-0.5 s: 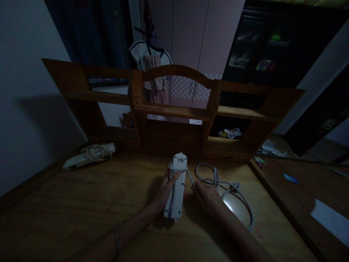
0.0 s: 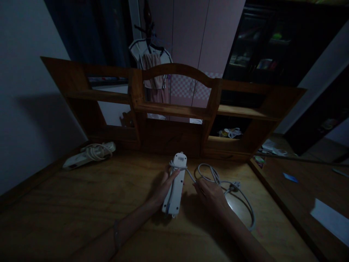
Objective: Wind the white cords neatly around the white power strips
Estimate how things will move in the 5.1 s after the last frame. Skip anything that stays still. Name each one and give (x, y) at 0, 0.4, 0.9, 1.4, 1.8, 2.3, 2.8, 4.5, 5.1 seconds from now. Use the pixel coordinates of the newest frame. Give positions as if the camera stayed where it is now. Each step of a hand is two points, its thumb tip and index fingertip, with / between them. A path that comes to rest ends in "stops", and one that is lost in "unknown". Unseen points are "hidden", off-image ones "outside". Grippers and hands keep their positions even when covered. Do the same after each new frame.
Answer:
white power strip with cord: (175, 185) (175, 192) (175, 198) (178, 207) (178, 207) (182, 230) (188, 223) (162, 173) (172, 188)
left hand: (178, 171)/(177, 170) (183, 176)/(181, 171) (186, 186)/(188, 175) (191, 218)/(193, 190) (190, 223)/(194, 190) (193, 243)/(203, 217) (193, 227)/(204, 202) (156, 160)/(169, 167) (172, 169)/(185, 184)
right hand: (197, 186)/(198, 189) (198, 190)/(196, 189) (198, 193)/(197, 191) (195, 204)/(202, 198) (192, 213)/(201, 198) (196, 228)/(199, 213) (199, 198)/(200, 191) (266, 195)/(264, 190) (200, 168)/(197, 155)

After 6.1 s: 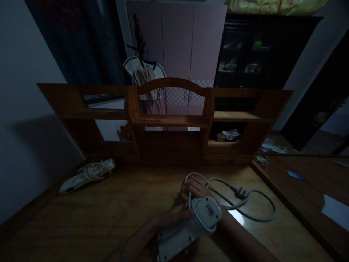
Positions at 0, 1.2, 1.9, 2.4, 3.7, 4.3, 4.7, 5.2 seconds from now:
white power strip with cord: (189, 229) (172, 192) (171, 189) (171, 190) (173, 191) (173, 192) (173, 191) (172, 187)
left hand: (193, 211)/(199, 205) (176, 179)/(180, 187) (174, 176)/(177, 181) (176, 179)/(178, 184) (177, 181)/(178, 185) (178, 181)/(178, 184) (178, 181)/(176, 178) (179, 183)/(174, 174)
right hand: (188, 197)/(185, 192) (193, 188)/(194, 190) stops

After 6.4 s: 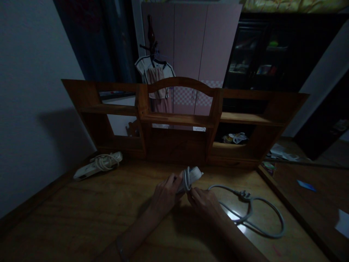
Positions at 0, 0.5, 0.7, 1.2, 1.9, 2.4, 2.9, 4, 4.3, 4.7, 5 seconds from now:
white power strip with cord: (180, 183) (180, 185) (179, 185) (178, 184) (178, 186) (180, 187) (177, 181) (176, 186) (178, 189) (182, 195) (189, 212)
left hand: (182, 189)/(184, 174) (174, 190)/(184, 174) (174, 189)/(183, 173) (182, 189)/(181, 172) (183, 192)/(182, 175) (182, 193)/(182, 179) (179, 187)/(177, 173) (187, 194)/(182, 179) (186, 197)/(186, 177) (190, 205)/(189, 191) (195, 222)/(191, 208)
right hand: (191, 194)/(191, 198) (190, 199)/(189, 200) (189, 199)/(188, 200) (190, 196)/(188, 198) (185, 198)/(181, 193) (188, 199)/(184, 195) (189, 195)/(185, 188) (197, 195)/(200, 196) (192, 199)/(194, 197) (194, 197)/(201, 193) (195, 204)/(203, 194)

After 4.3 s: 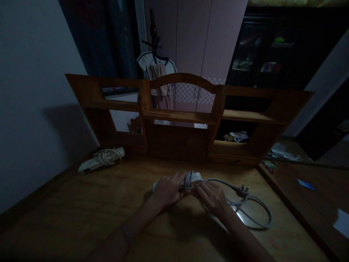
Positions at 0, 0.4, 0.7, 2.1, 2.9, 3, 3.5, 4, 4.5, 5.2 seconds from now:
white power strip with cord: (179, 183) (183, 190) (190, 205) (186, 188) (188, 189) (188, 189) (192, 199) (189, 195) (182, 179) (168, 163)
left hand: (187, 191)/(187, 173) (191, 199)/(190, 186) (195, 215)/(192, 202) (189, 191)/(191, 175) (192, 195)/(190, 183) (192, 197)/(191, 183) (186, 195)/(193, 189) (186, 194)/(190, 184) (181, 182)/(181, 168) (173, 169)/(164, 156)
right hand: (193, 193)/(195, 192) (195, 191)/(201, 188) (196, 198)/(203, 189) (203, 188)/(197, 184) (195, 196)/(190, 183) (196, 195)/(190, 182) (196, 192)/(189, 180) (200, 189)/(192, 181) (198, 184)/(194, 180) (233, 166)/(229, 161)

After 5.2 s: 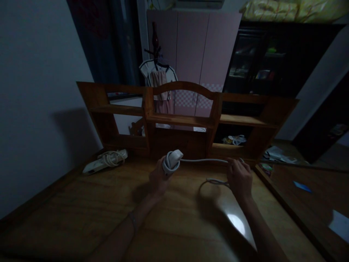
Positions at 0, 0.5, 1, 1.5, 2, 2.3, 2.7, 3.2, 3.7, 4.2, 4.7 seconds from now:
white power strip with cord: (170, 164) (162, 160) (161, 162) (167, 166) (172, 176) (178, 183) (178, 184) (177, 181) (176, 179) (176, 180) (179, 181)
left hand: (175, 169)/(166, 157) (171, 164)/(160, 156) (170, 165)/(160, 158) (175, 168)/(165, 159) (177, 168)/(178, 169) (183, 176)/(182, 178) (183, 175)/(184, 180) (178, 172)/(182, 179) (172, 170)/(180, 175) (173, 170)/(181, 176) (186, 184)/(183, 170)

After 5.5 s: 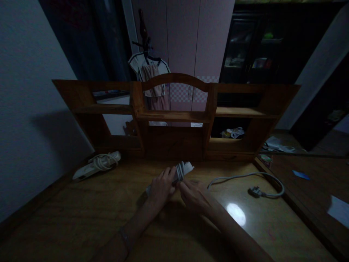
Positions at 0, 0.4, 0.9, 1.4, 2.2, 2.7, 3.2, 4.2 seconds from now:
white power strip with cord: (172, 178) (170, 173) (175, 180) (199, 213) (193, 207) (159, 166) (165, 181) (184, 230)
left hand: (173, 183)/(175, 169) (172, 177)/(172, 165) (174, 184)/(181, 173) (198, 209)/(197, 207) (186, 201)/(194, 195) (165, 167)/(160, 161) (172, 170)/(173, 172) unknown
right hand: (184, 191)/(180, 190) (183, 184)/(186, 185) (186, 186)/(189, 186) (201, 176)/(211, 187) (187, 182)/(198, 192) (186, 181)/(187, 188) (187, 183)/(193, 188) (191, 201)/(194, 199)

